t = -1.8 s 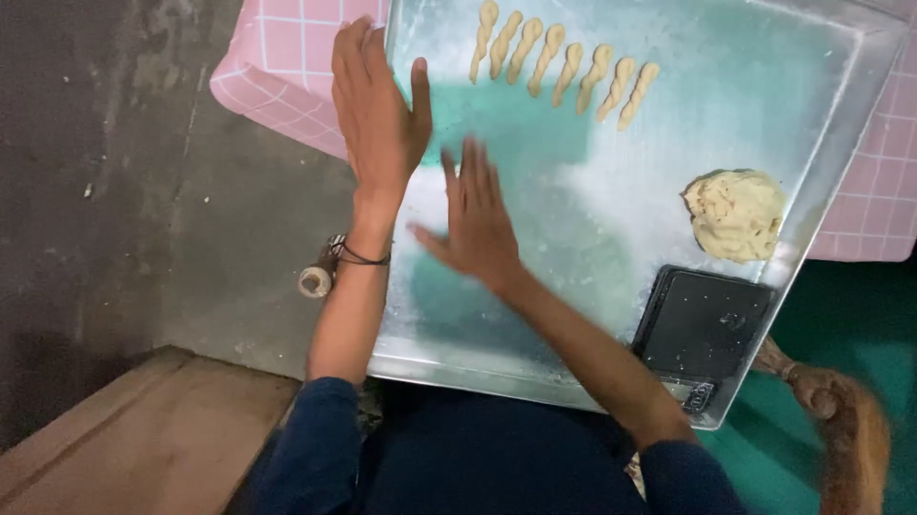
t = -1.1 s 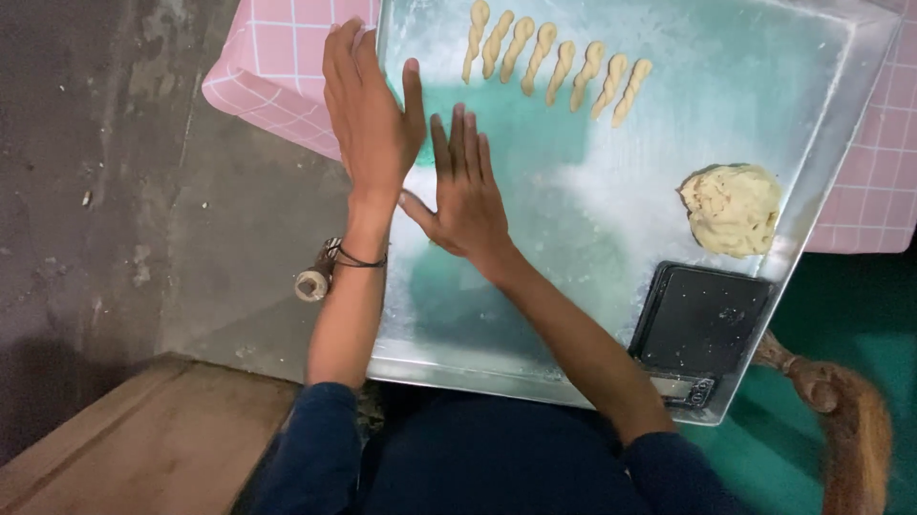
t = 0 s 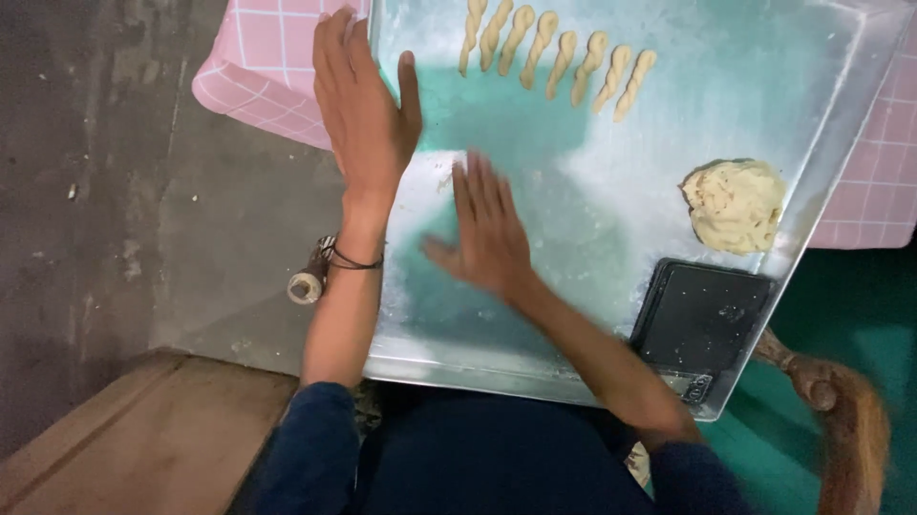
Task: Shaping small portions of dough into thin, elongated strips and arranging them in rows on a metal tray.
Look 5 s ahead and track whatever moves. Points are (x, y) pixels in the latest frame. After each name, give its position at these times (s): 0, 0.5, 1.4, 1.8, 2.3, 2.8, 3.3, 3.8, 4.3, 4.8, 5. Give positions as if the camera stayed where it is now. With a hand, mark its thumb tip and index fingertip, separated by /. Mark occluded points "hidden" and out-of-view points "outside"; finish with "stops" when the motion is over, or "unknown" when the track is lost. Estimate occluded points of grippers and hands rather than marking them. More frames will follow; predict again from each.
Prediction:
right hand: (421, 234)/(457, 168) (437, 316)/(463, 239) (416, 204)/(445, 132) (420, 246)/(451, 174) (435, 303)/(456, 228) (449, 338)/(467, 265) (454, 336)/(466, 266) (433, 293)/(451, 228) (404, 245)/(426, 176) (381, 236)/(400, 161) (424, 300)/(436, 232)

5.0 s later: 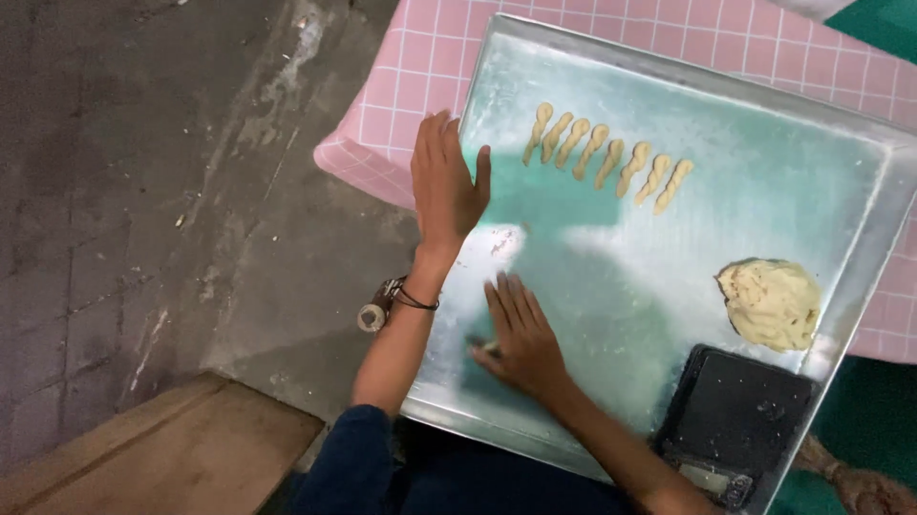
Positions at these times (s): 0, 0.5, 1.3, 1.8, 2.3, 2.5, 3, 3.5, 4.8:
thin pale dough strip: (500, 345) (509, 341) (522, 336) (507, 303) (504, 301) (503, 300) (501, 297) hidden hidden
right hand: (465, 347)/(485, 286) (427, 299)/(447, 238) (540, 351)/(558, 314) (463, 260)/(487, 208) (467, 305)/(500, 243) (460, 297)/(489, 235) (456, 265)/(501, 205) (452, 276)/(488, 210) (451, 272)/(483, 218)

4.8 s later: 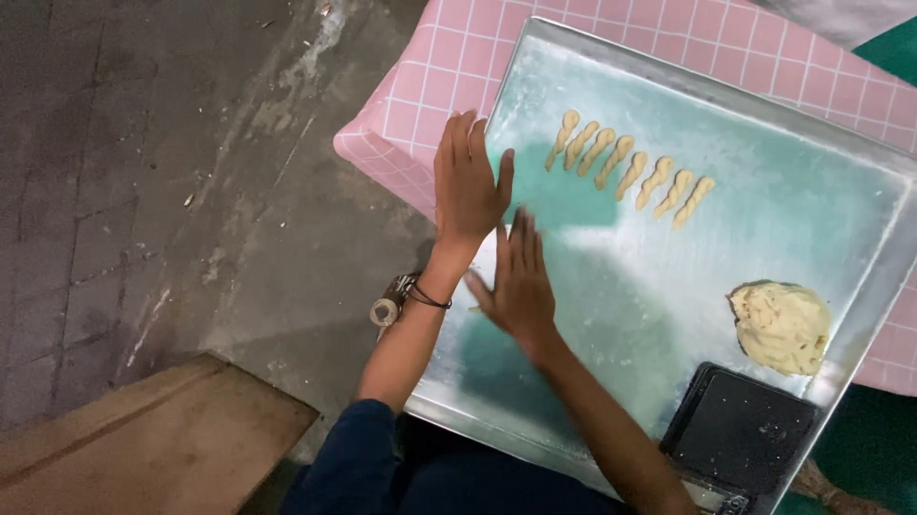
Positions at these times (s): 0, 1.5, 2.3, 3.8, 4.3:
thin pale dough strip: hidden (519, 371) (512, 339) (522, 378) (524, 376)
right hand: (464, 272)/(500, 220) (489, 392)/(507, 332) (473, 305)/(511, 248) (498, 414)/(520, 355) (504, 403)/(520, 343)

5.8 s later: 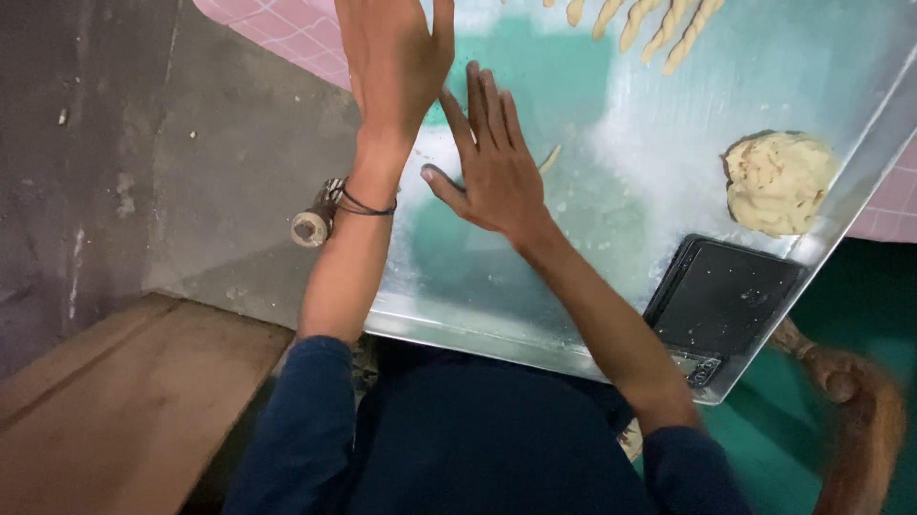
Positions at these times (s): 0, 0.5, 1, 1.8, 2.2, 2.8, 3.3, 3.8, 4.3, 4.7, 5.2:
thin pale dough strip: (527, 186) (537, 217) (519, 248) (512, 240) (518, 258) (519, 269) (510, 254) (512, 220) (510, 195) (507, 228) (510, 247)
right hand: (424, 167)/(448, 95) (442, 198)/(478, 126) (442, 271)/(481, 200) (438, 177)/(475, 113) (451, 277)/(471, 217) (448, 292)/(485, 222) (441, 261)/(471, 200) (432, 223)/(448, 164) (424, 151)/(455, 86) (428, 209)/(463, 153) (435, 257)/(466, 200)

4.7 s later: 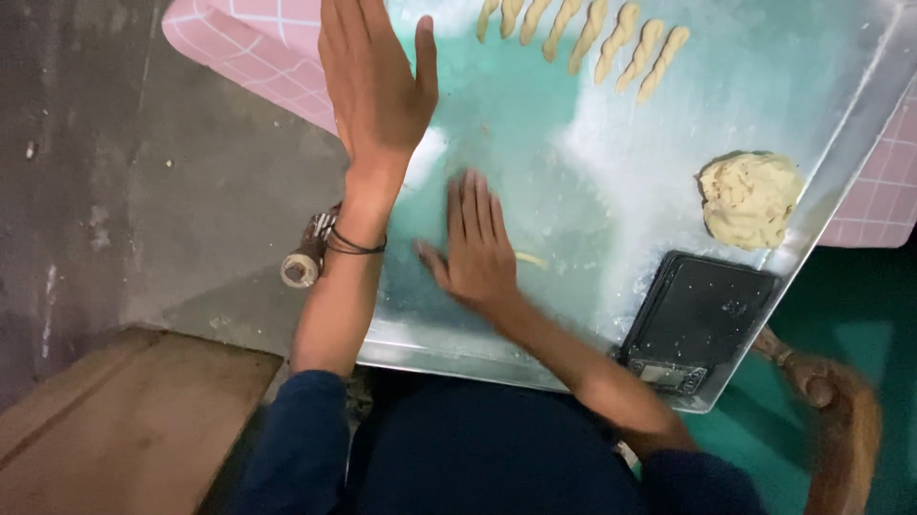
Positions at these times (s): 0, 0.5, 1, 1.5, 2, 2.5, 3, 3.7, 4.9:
thin pale dough strip: (496, 255) (499, 273) (489, 283) (487, 266) (482, 203) (489, 240) (495, 279) (493, 257) (469, 214)
right hand: (417, 240)/(449, 185) (426, 285)/(455, 230) (414, 295)/(435, 240) (401, 278)/(422, 217) (392, 225)/(418, 165) (447, 270)/(467, 204) (443, 314)/(479, 239) (430, 266)/(475, 185) (432, 250)/(466, 183)

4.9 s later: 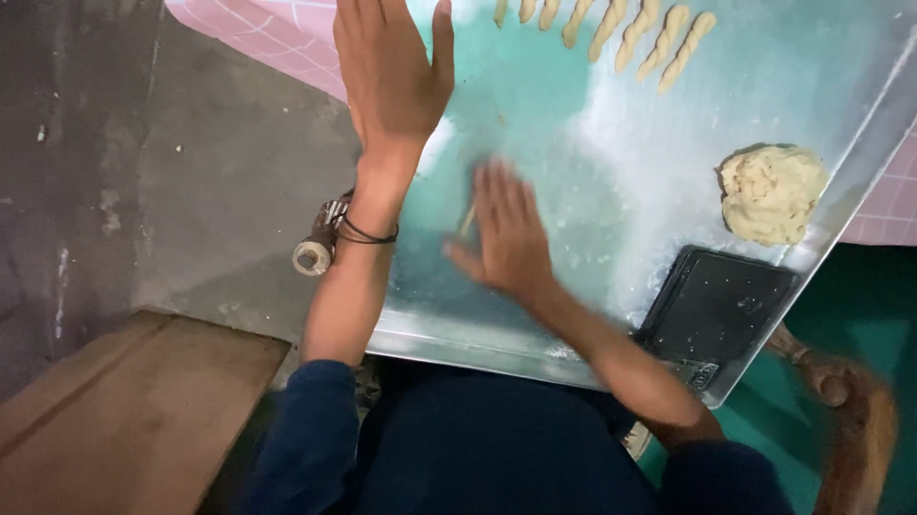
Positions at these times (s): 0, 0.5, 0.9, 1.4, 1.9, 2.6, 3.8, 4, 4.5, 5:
thin pale dough strip: (480, 205) (470, 256) (454, 303) (495, 279) (489, 292) (504, 300) (466, 312) (476, 325) (483, 333) (515, 344)
right hand: (442, 239)/(478, 173) (462, 336)/(460, 295) (463, 310)/(462, 294) (523, 278)/(523, 267) (513, 302)/(521, 290) (550, 292)/(546, 302) (591, 269)/(578, 282) (532, 292)/(533, 280) (512, 321)/(502, 324) (514, 336)/(510, 337)

